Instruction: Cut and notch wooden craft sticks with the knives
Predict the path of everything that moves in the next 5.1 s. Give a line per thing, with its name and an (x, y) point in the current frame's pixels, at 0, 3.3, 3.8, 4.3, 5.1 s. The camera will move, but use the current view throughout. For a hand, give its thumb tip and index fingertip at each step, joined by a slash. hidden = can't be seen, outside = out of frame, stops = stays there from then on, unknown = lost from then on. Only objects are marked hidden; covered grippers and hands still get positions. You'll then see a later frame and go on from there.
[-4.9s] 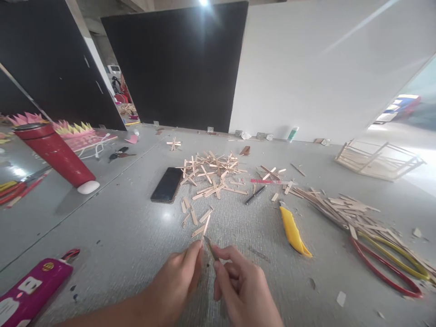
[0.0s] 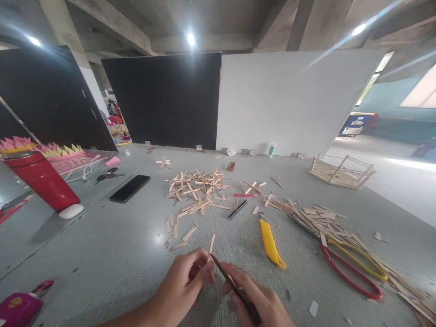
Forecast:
wooden craft stick: (211, 250) (201, 246) (203, 248) (198, 243) (203, 250)
slim gold and black craft knife: (237, 290) (233, 252) (231, 260) (229, 269) (234, 252)
left hand: (219, 263)/(212, 283) (200, 255)/(201, 277) (199, 258)/(192, 281) (198, 254)/(199, 272) (204, 262)/(211, 266)
right hand: (235, 294)/(220, 264) (264, 250)/(248, 249) unknown

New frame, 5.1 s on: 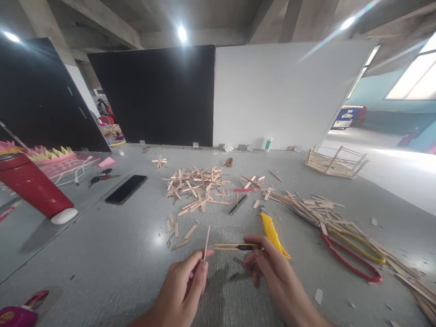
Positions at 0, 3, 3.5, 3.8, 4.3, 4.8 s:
wooden craft stick: (206, 247) hidden hidden hidden (196, 239) (197, 239)
slim gold and black craft knife: (237, 247) hidden hidden hidden (225, 250) (226, 251)

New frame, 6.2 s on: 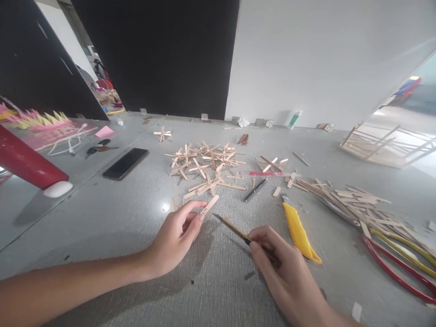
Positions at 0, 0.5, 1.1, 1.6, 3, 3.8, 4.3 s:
wooden craft stick: (206, 209) (210, 212) (214, 211) (213, 219) (225, 262) (220, 240) (219, 238)
slim gold and black craft knife: (245, 239) (242, 237) (245, 233) (234, 237) (241, 261) (233, 238) (232, 236)
left hand: (204, 213)/(208, 211) (206, 217)/(206, 225) (208, 217)/(211, 224) (205, 215)/(198, 236) (211, 250)/(200, 279) (215, 239)/(207, 267) (214, 240)/(205, 265)
right hand: (252, 240)/(251, 252) (251, 241)/(250, 252) (251, 240)/(246, 241) (252, 253)/(237, 234) (261, 270)/(243, 270) (263, 252)/(231, 237) (254, 241)/(229, 237)

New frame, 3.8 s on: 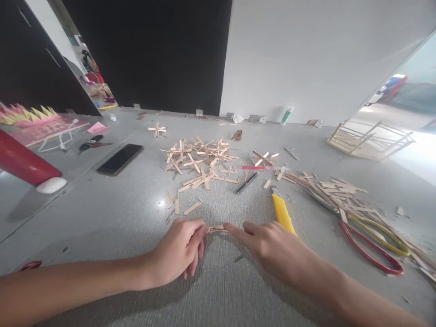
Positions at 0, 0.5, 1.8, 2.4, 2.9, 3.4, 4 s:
wooden craft stick: (213, 230) (212, 228) (214, 224) (216, 232) (213, 227) (207, 216) (208, 214)
slim gold and black craft knife: (225, 228) (224, 226) (230, 226) (228, 246) (229, 231) (232, 224) (234, 217)
left hand: (208, 229)/(201, 254) (207, 230)/(199, 253) (209, 230)/(201, 252) (211, 233)/(201, 257) (207, 228)/(200, 251) (203, 222)/(196, 240) (200, 218)/(195, 234)
right hand: (253, 240)/(224, 227) (244, 230)/(222, 227) (230, 230)/(227, 232) (236, 276)/(218, 255) (237, 229)/(225, 231) (239, 227)/(231, 220) (249, 220)/(238, 218)

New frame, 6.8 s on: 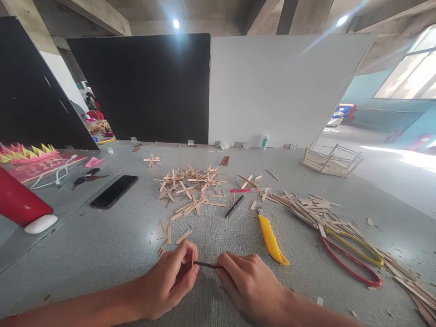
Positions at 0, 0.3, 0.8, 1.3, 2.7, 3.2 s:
wooden craft stick: (193, 260) (193, 258) (190, 250) (195, 261) (189, 253) (192, 250)
slim gold and black craft knife: (215, 265) (217, 264) (216, 260) (219, 265) (228, 248) (228, 247)
left hand: (197, 266)/(189, 271) (197, 262)/(189, 267) (196, 254)/(189, 259) (200, 267)/(190, 271) (198, 264)/(210, 250) (192, 258)/(209, 243)
right hand: (219, 267)/(222, 278) (219, 267)/(225, 277) (225, 261)/(221, 271) (232, 270)/(223, 279) (237, 255)/(228, 260) (237, 253)/(230, 260)

